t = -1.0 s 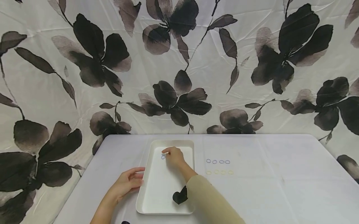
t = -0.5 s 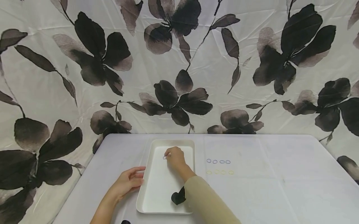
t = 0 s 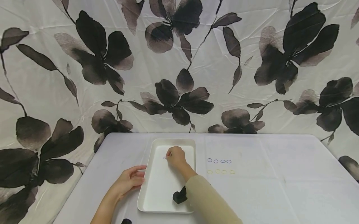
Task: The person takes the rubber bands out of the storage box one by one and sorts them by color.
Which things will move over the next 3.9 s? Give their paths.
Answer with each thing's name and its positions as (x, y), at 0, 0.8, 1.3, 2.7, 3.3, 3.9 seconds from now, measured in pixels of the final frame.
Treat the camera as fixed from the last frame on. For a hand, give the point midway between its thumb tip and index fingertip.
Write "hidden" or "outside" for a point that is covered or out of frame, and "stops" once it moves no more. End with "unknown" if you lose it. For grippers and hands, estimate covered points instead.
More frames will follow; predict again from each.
blue rubber band: (165, 157) (166, 157) (166, 156) (179, 154) (194, 154) (207, 155)
right hand: (162, 157) (161, 156) (161, 155) (174, 152) (188, 153) (202, 152)

